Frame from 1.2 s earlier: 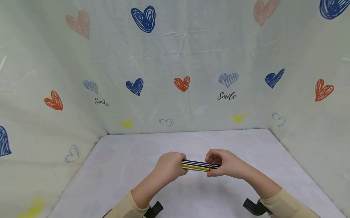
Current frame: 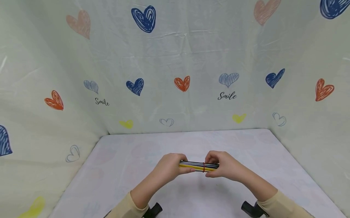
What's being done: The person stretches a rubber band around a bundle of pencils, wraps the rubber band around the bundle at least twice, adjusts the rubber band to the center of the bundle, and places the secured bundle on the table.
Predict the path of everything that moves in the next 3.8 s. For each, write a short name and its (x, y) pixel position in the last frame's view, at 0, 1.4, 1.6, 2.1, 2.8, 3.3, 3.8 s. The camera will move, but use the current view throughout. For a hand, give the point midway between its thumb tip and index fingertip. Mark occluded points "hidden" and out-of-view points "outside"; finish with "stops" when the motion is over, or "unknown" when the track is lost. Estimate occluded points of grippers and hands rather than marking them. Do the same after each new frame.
bundle of black and yellow pencils: (196, 167) (196, 170) (196, 169) (195, 168) (191, 162) (188, 162) (189, 165)
red rubber band: (204, 167) (201, 170) (201, 169) (195, 168) (191, 162) (188, 162) (188, 165)
left hand: (190, 172) (192, 175) (192, 176) (185, 175) (178, 168) (173, 163) (173, 166)
right hand: (205, 172) (201, 175) (199, 174) (201, 173) (207, 166) (202, 164) (202, 167)

